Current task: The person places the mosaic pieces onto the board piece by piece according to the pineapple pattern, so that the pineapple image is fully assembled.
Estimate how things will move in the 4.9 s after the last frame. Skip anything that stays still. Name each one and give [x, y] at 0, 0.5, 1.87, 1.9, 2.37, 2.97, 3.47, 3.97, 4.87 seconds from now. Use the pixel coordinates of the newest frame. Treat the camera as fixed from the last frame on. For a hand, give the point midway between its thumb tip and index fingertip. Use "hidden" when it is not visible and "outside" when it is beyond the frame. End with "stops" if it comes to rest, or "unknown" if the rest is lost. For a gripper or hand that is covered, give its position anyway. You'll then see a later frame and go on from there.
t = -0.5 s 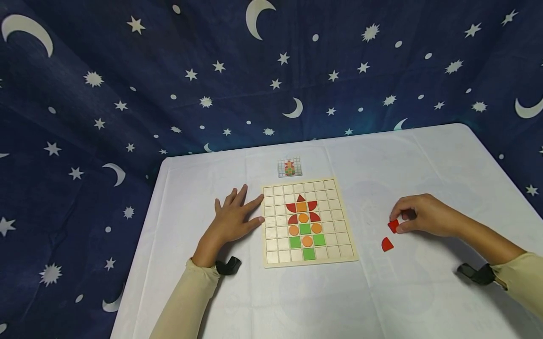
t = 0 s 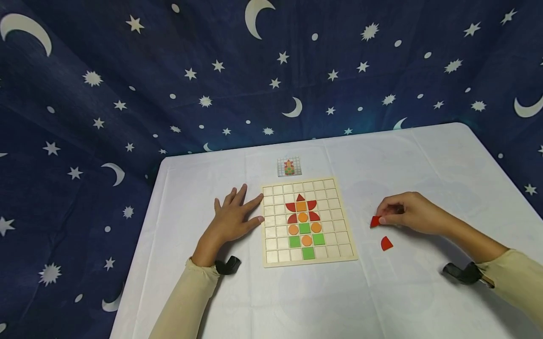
red quarter-circle mosaic piece: [375, 222] [337, 240] [319, 253] stops
red quarter-circle mosaic piece: [386, 244] [386, 244] [386, 244] [386, 244] [386, 244] [386, 244] [374, 229] [361, 219] [300, 249]
right hand: [381, 224] [342, 240] [324, 254] [325, 255] [327, 254] [374, 243] [379, 230] [364, 222] [302, 251]

